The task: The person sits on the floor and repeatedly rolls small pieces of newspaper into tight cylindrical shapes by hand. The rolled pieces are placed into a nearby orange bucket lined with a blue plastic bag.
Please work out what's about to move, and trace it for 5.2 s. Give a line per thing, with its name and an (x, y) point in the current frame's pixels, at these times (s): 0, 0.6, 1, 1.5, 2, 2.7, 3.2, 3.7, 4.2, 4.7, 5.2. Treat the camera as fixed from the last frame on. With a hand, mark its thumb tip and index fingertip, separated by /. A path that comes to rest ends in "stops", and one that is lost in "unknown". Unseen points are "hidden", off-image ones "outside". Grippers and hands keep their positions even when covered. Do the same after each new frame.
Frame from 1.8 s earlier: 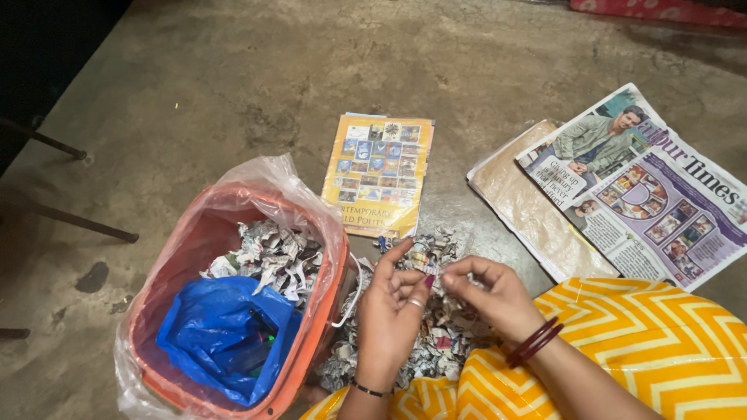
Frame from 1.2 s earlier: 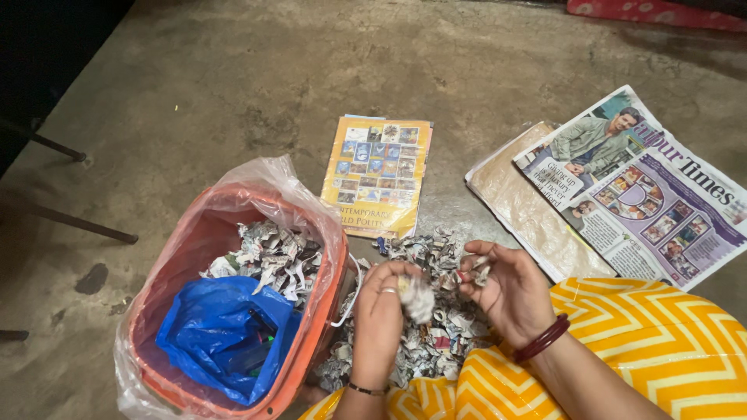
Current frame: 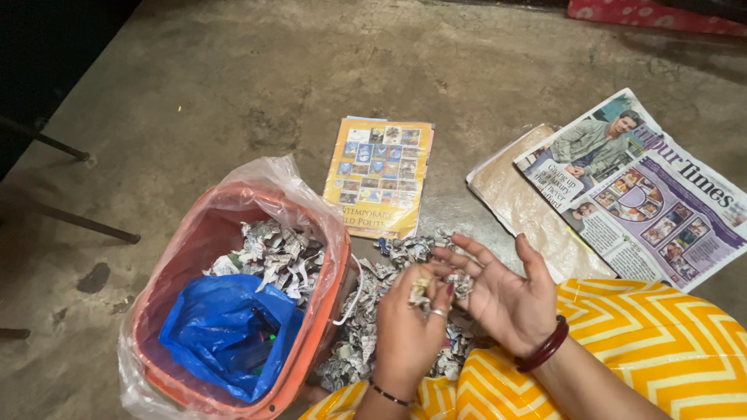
crumpled newspaper scrap with yellow patch: (434, 289) (406, 286) (403, 288) (401, 284) (405, 272) (233, 238) stops
small crumpled newspaper scrap: hidden hidden hidden hidden hidden hidden hidden hidden (415, 332) (458, 331) (463, 334)
left hand: (446, 288)/(433, 292) (435, 291)/(417, 292) (439, 298)/(417, 291) (433, 290)/(429, 273) (360, 268)/(412, 249) (174, 304)/(191, 265) (206, 303)/(223, 314) (299, 342)/(303, 322) (388, 347)/(392, 317) (427, 344)/(437, 322) (456, 352)/(454, 330)
right hand: (523, 236)/(452, 241) (456, 278)/(456, 255) (453, 283)/(455, 261) (443, 295)/(432, 266) (422, 329)/(413, 287) (252, 255)/(251, 250) (250, 269)/(224, 249) (401, 361)/(376, 319) (441, 319)/(434, 306) (490, 332)/(482, 313) (481, 331)/(471, 313)

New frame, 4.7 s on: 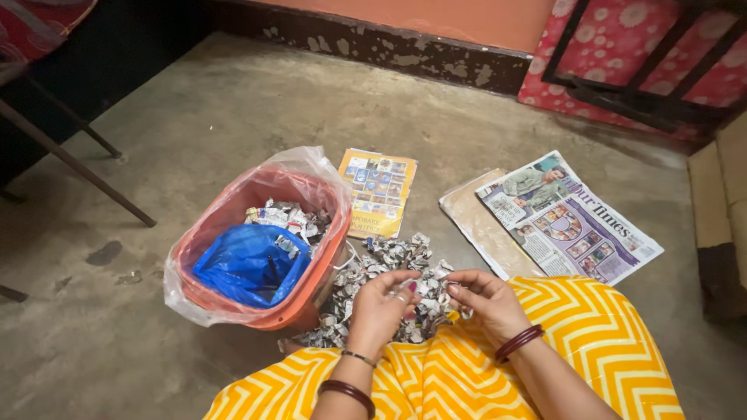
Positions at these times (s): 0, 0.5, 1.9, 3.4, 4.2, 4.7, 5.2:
small crumpled newspaper scrap: (433, 287) (436, 292) (424, 289) (291, 197) hidden hidden hidden
small crumpled newspaper scrap: hidden hidden hidden hidden hidden (390, 296) (415, 278)
left hand: (410, 290)/(418, 277) (431, 300)/(430, 288) (427, 293)/(425, 274) (194, 222)/(196, 182) (353, 248)/(365, 216) (369, 280)/(376, 261) (407, 281)/(416, 267)
right hand: (455, 291)/(451, 280) (449, 290)/(443, 279) (448, 273)/(435, 269) (278, 201)/(272, 180) (391, 246)/(385, 233) (400, 303)/(390, 290) (429, 286)/(425, 276)

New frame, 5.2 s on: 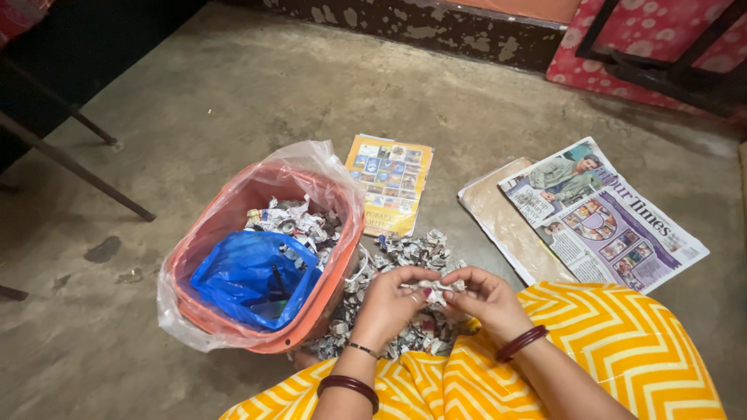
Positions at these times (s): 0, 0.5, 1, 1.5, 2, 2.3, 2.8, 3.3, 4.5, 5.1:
small crumpled newspaper scrap: (437, 289) (436, 287) (434, 281) (432, 288) (424, 289) (435, 288) (426, 292) (379, 222) hidden hidden
left hand: (429, 294)/(438, 278) (424, 284)/(425, 279) (417, 278)/(418, 271) (425, 292)/(423, 283) (406, 276)/(418, 261) (415, 292)/(419, 263) (413, 281)/(399, 250) (379, 248)/(387, 234) (399, 264)/(406, 244) (417, 293)/(421, 279)
right hand: (453, 297)/(447, 284) (442, 290)/(442, 280) (451, 277)/(451, 270) (443, 285)/(439, 273) (440, 287)/(434, 277) (429, 302)/(426, 272) (432, 298)/(428, 285) (372, 227)/(370, 216) (441, 252)/(433, 242) (444, 310)/(436, 300)

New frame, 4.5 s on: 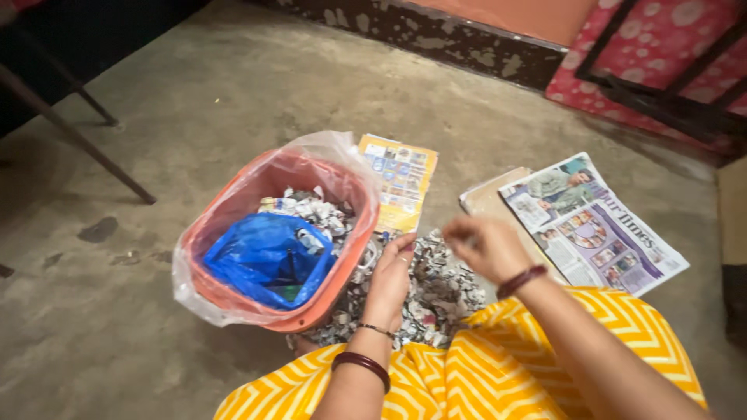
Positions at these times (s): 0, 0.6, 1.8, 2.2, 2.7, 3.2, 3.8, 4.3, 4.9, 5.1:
crumpled white newspaper strip: hidden hidden (442, 275) (439, 265) (446, 263) (436, 264) (433, 265) (420, 268) (427, 277) (434, 272)
left hand: (409, 254)/(416, 236) (423, 283)/(426, 272) (432, 273)/(432, 266) (423, 263)/(422, 251) (432, 265)/(415, 246) (428, 267)/(424, 262) (411, 260)/(419, 253) (430, 270)/(415, 261) (444, 290)/(426, 278) (442, 275)/(433, 273)
right hand: (452, 244)/(444, 234) (446, 303)/(439, 294) (446, 266)/(436, 259) (445, 269)/(445, 259) (446, 266)/(445, 255) (443, 260)/(443, 254) (469, 227)/(435, 241) (438, 267)/(427, 251) (440, 280)/(436, 274) (452, 267)/(449, 266)

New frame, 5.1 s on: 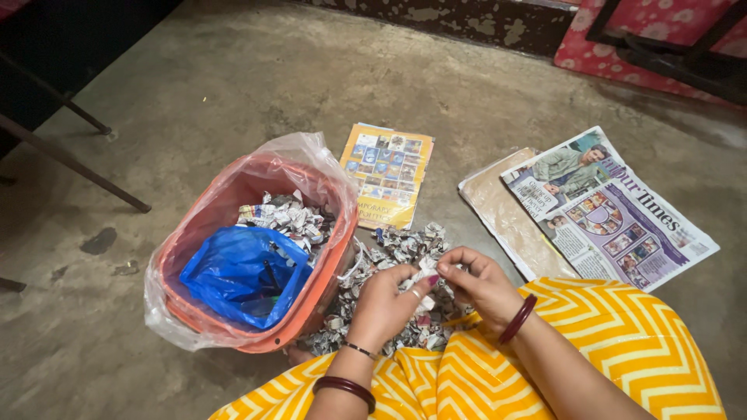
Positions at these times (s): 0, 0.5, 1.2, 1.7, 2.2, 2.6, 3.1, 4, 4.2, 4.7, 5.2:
crumpled white newspaper strip: (424, 276) (425, 276) (428, 270) (441, 296) (421, 277) (416, 287) (323, 211) hidden hidden hidden hidden
left hand: (430, 283)/(422, 279) (430, 281)/(423, 278) (419, 270)/(411, 277) (436, 290)/(425, 277) (418, 270)/(414, 261) (377, 243)/(406, 244) (279, 251)/(290, 188) (265, 260)/(270, 261) (271, 257)/(262, 251) (414, 300)/(431, 266) (402, 284)/(405, 248)
right hand: (445, 270)/(443, 268) (447, 268)/(434, 259) (473, 236)/(442, 236) (460, 244)/(410, 247) (436, 267)/(428, 255) (410, 293)/(408, 258) (347, 202)/(330, 178) (289, 219)/(263, 191) (281, 213)/(240, 168) (474, 282)/(465, 248) (456, 280)/(451, 263)

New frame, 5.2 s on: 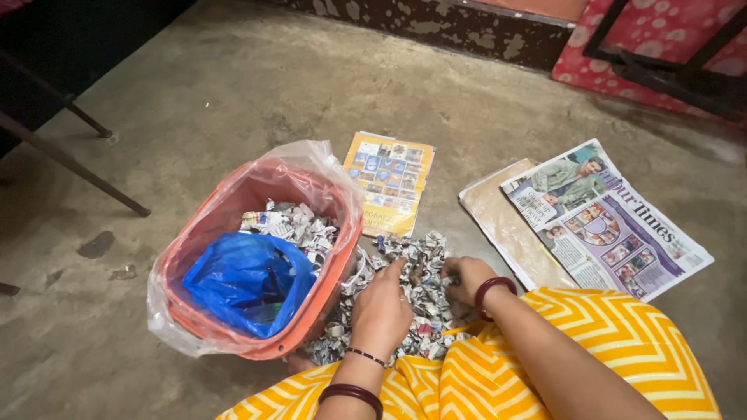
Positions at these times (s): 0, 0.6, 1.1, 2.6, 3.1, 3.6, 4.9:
small crumpled newspaper scrap: (448, 281) (433, 283) (437, 282) (440, 274) (435, 280) (434, 282) (422, 275)
left hand: (397, 294)/(400, 259) (430, 291)/(431, 277) (426, 294)/(429, 273) (435, 290)/(423, 287) (430, 295)/(431, 284) (426, 285)/(427, 282) (413, 277)/(413, 268)
right hand: (449, 291)/(444, 274) (452, 297)/(443, 276) (447, 290)/(445, 278) (446, 277)/(449, 264) (450, 277)/(453, 262) (447, 276)/(450, 264) (434, 277)/(437, 258)

